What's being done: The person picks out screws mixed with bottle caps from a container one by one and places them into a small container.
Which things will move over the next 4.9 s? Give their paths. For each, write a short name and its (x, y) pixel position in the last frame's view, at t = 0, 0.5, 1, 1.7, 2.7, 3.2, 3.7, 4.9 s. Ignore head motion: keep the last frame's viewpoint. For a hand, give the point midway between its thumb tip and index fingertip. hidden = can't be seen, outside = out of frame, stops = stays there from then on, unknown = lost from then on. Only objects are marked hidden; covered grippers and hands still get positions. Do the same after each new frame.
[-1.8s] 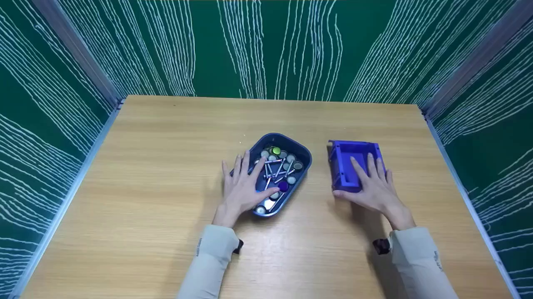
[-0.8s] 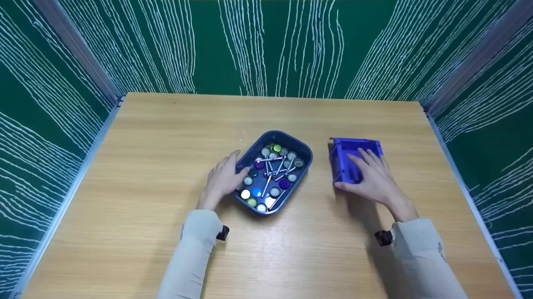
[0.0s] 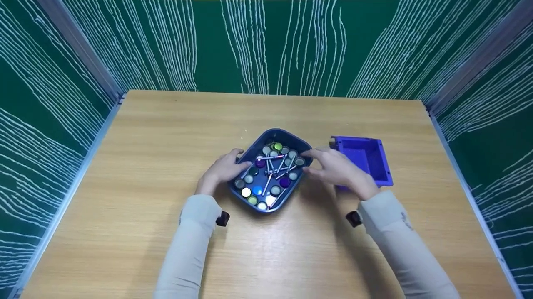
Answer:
silver screw: (278, 197) (278, 197) hidden hidden (271, 187) (272, 176) (287, 162) (351, 151)
right hand: (313, 161) (286, 184) (283, 197) (281, 198) (281, 188) (283, 176) (298, 162) (367, 154)

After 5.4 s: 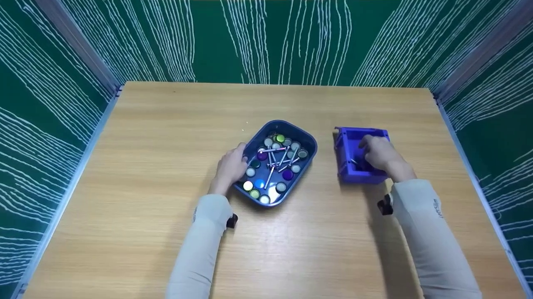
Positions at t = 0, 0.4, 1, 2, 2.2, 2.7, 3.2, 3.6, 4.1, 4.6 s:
silver screw: (295, 154) (295, 154) (295, 154) hidden hidden hidden (283, 155) (282, 152) (281, 143) (299, 133)
right hand: (374, 148) (367, 141) (335, 138) (304, 158) (304, 157) (297, 163) (295, 155) (295, 150) (295, 145) (313, 135)

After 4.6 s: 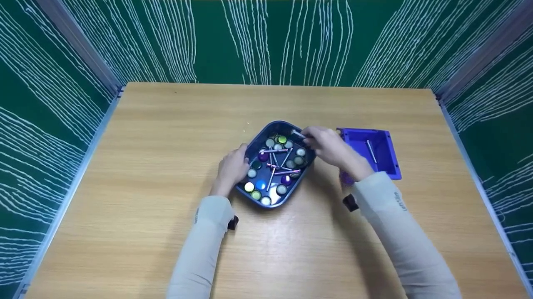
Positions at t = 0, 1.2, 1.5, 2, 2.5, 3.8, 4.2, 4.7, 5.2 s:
silver screw: (300, 135) (356, 146) (358, 159) (360, 166) stops
silver screw: (286, 159) (286, 159) (286, 159) (286, 159) (286, 159) (286, 159) (286, 166) (282, 170) (279, 163)
right hand: (314, 136) (372, 147) (371, 150) (367, 133) (348, 121) (298, 158) (301, 162) (297, 165) (296, 160)

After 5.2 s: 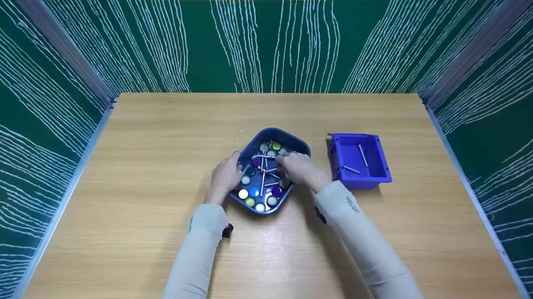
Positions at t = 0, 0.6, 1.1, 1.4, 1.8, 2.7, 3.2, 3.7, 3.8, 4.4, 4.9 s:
silver screw: (272, 169) (280, 154) (302, 135) (321, 127) (344, 123) (347, 155) (353, 155) stops
right hand: (288, 166) (294, 152) (316, 136) (335, 128) (358, 125) (365, 152) (357, 129) (321, 135) (313, 140) (282, 159) (278, 161)

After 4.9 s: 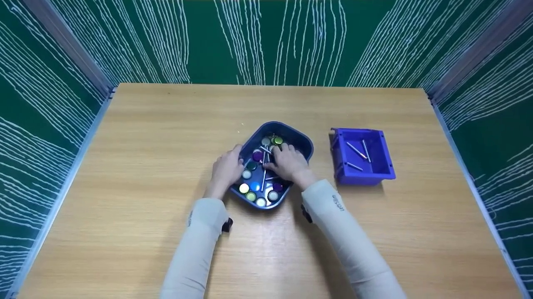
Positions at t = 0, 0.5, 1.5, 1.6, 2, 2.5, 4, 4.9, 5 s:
silver screw: (267, 151) (263, 161) (264, 159) (266, 157) (277, 145) (313, 132) (354, 163) stops
right hand: (280, 156) (285, 163) (282, 161) (283, 158) (293, 147) (326, 135) (369, 148) (330, 126) (318, 131)

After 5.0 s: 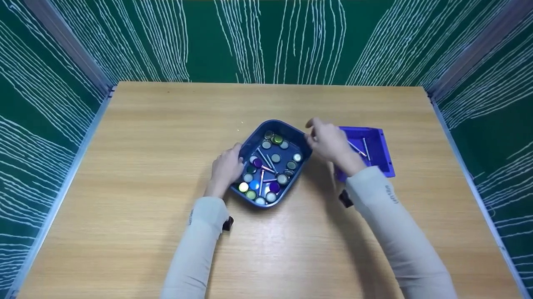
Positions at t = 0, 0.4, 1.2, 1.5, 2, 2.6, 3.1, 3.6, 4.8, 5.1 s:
silver screw: (272, 163) (272, 163) (268, 161) (266, 160) (265, 162) (265, 156) (267, 154) (281, 139) (353, 140) (351, 148)
right hand: (318, 129) (291, 150) (284, 165) (285, 164) (284, 164) (281, 159) (283, 154) (298, 142) (371, 143) (370, 150)

